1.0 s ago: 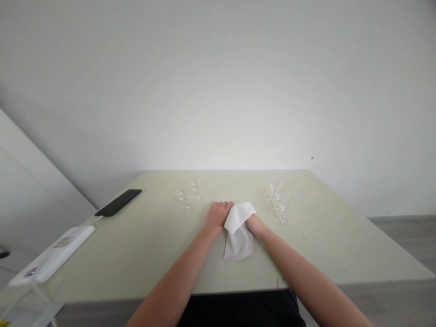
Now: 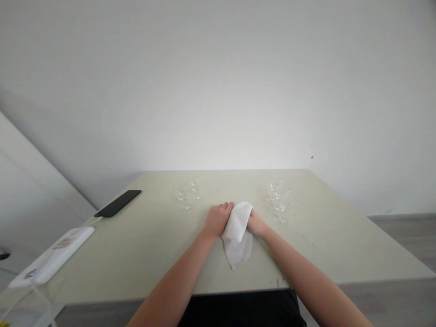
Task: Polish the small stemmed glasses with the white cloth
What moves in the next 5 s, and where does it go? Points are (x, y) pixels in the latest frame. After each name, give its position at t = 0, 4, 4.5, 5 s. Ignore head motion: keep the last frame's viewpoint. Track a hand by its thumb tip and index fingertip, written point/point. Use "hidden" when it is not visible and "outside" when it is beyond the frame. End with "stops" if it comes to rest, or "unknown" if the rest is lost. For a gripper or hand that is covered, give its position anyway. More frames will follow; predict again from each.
small clear stemmed glass: hidden (232, 220) (228, 207) (230, 202)
left hand: (229, 211)/(230, 209) (228, 217)/(230, 217) (232, 206)/(224, 199) (240, 211)/(232, 198)

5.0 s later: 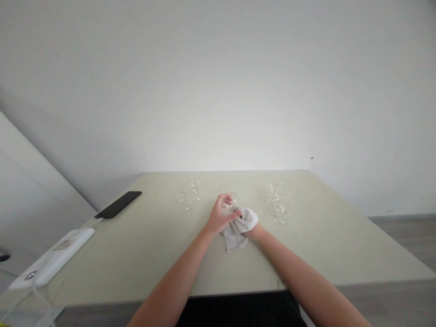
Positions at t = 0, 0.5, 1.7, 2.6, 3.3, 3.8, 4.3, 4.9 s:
white cloth: (239, 228) (240, 231) (239, 234) (240, 226) (233, 243) (235, 245) stops
small clear stemmed glass: (230, 203) (226, 202) (226, 203) (229, 200) (246, 193) (258, 189) (260, 190) (261, 192)
left hand: (240, 212)/(231, 199) (228, 202)/(227, 197) (230, 205)/(228, 195) (235, 210)/(227, 192) (251, 195)/(243, 183) (264, 192)/(254, 180) (264, 191)/(258, 181) (257, 189)/(254, 176)
right hand: (232, 217)/(232, 219) (235, 217)/(234, 221) (233, 220)/(233, 222) (238, 208)/(234, 210) (226, 231)/(220, 235) (228, 232)/(222, 233) (228, 230)/(222, 228) (230, 236)/(227, 237)

